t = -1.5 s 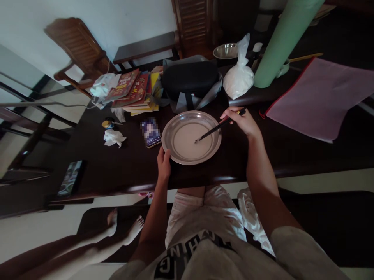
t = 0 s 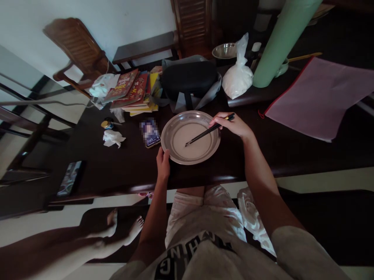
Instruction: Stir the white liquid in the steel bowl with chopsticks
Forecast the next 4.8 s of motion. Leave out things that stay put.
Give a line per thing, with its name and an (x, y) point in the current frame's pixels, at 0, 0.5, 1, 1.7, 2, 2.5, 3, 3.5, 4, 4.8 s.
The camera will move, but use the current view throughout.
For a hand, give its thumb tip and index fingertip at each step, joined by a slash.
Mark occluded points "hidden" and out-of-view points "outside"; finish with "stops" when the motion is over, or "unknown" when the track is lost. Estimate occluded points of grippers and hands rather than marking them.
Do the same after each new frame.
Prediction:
pair of black chopsticks: (210, 130) (210, 129) (213, 126) (217, 130) (217, 124) (218, 125) (218, 128) (215, 130) (211, 130) (215, 130)
right hand: (214, 118)/(211, 126) (214, 117)/(212, 126) (216, 116)/(213, 123) (219, 113)/(217, 122) (220, 111)/(217, 120) (221, 110)/(218, 119) (221, 111)/(218, 120) (217, 115)/(216, 124) (215, 117)/(213, 126) (218, 114)/(215, 124)

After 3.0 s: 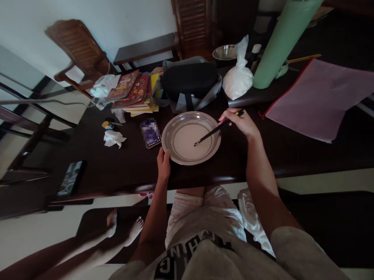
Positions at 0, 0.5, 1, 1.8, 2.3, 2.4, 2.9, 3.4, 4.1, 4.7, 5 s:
pair of black chopsticks: (219, 128) (216, 130) (212, 130) (215, 130) (212, 131) (210, 129) (210, 129) (212, 126) (218, 128) (211, 130) (218, 129)
right hand: (221, 111)/(218, 121) (218, 115)/(216, 124) (215, 118)/(214, 126) (218, 115)/(215, 124) (215, 117)/(213, 126) (214, 119)/(211, 127) (214, 118)/(211, 126) (216, 116)/(213, 124) (220, 113)/(218, 121) (215, 118)/(212, 125) (220, 111)/(218, 121)

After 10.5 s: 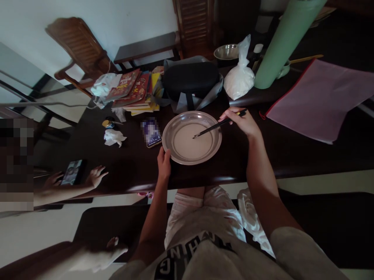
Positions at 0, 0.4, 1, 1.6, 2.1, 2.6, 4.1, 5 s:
pair of black chopsticks: (219, 124) (217, 126) (220, 126) (215, 127) (210, 123) (210, 123) (219, 124) (211, 128)
right hand: (223, 111)/(219, 119) (220, 114)/(217, 120) (223, 110)/(220, 118) (222, 112)/(222, 112) (217, 112)/(217, 116) (217, 114)/(215, 118) (224, 110)/(219, 116) (217, 116)/(213, 121)

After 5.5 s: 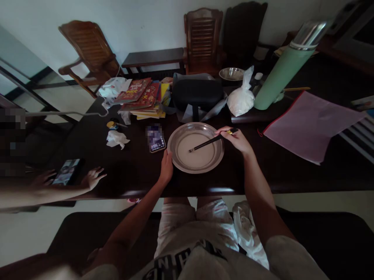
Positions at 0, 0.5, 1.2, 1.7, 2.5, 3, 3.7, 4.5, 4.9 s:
pair of black chopsticks: (213, 140) (220, 134) (218, 135) (222, 136) (222, 147) (217, 148) (224, 148) (224, 151) (224, 152)
left hand: (170, 150)/(174, 147) (174, 144)/(178, 141) (173, 140)/(179, 138) (173, 140)/(178, 138) (174, 143)/(178, 138) (175, 142)/(177, 142) (175, 141)/(178, 142) (175, 141)/(179, 140) (175, 141)/(177, 143)
right hand: (221, 132)/(217, 133) (228, 127)/(225, 129) (226, 128)/(223, 129) (226, 131)/(224, 133) (231, 136)/(227, 143) (228, 141)/(222, 146) (238, 140)/(230, 147) (236, 141)/(229, 149) (235, 142)/(229, 150)

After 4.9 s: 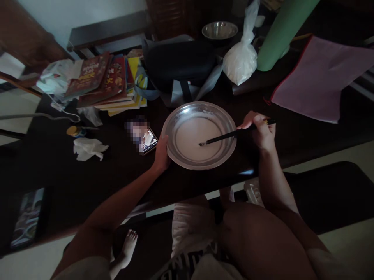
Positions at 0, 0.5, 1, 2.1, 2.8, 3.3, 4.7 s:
pair of black chopsticks: (237, 133) (230, 135) (231, 130) (229, 135) (232, 134) (231, 131) (233, 136)
right hand: (253, 117)/(242, 129) (244, 121)/(237, 131) (245, 120)/(237, 127) (243, 122)/(236, 130) (246, 119)/(238, 120) (245, 119)/(238, 117) (245, 120)/(237, 121)

